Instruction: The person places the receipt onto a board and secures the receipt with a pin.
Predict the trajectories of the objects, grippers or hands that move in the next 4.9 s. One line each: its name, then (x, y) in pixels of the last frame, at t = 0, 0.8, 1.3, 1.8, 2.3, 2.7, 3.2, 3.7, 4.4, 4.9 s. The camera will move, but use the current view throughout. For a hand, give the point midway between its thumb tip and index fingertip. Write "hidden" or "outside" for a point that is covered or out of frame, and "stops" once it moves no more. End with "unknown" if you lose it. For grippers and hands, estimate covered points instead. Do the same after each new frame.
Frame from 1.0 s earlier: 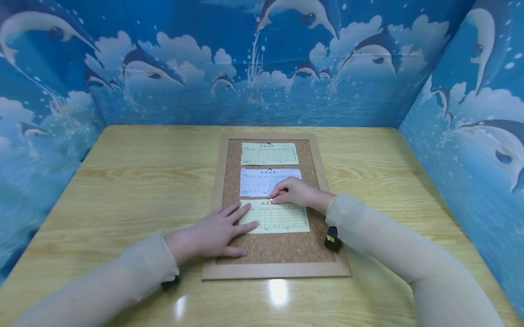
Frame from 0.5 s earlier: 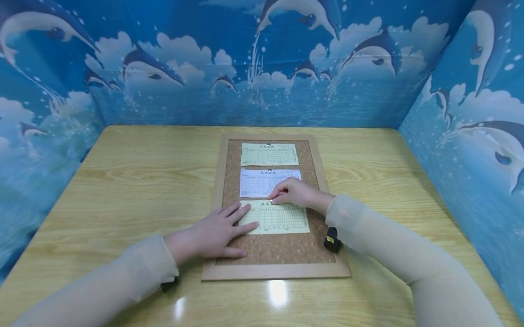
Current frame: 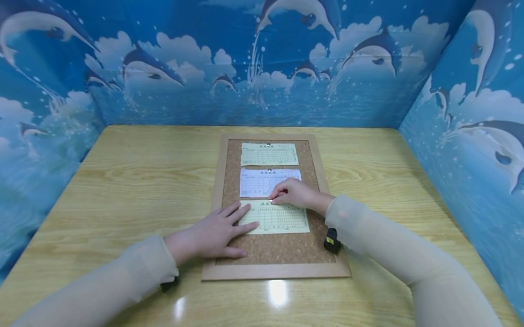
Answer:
right hand: (269, 202) (270, 201) (270, 201) (272, 202) (272, 207) (272, 210) stops

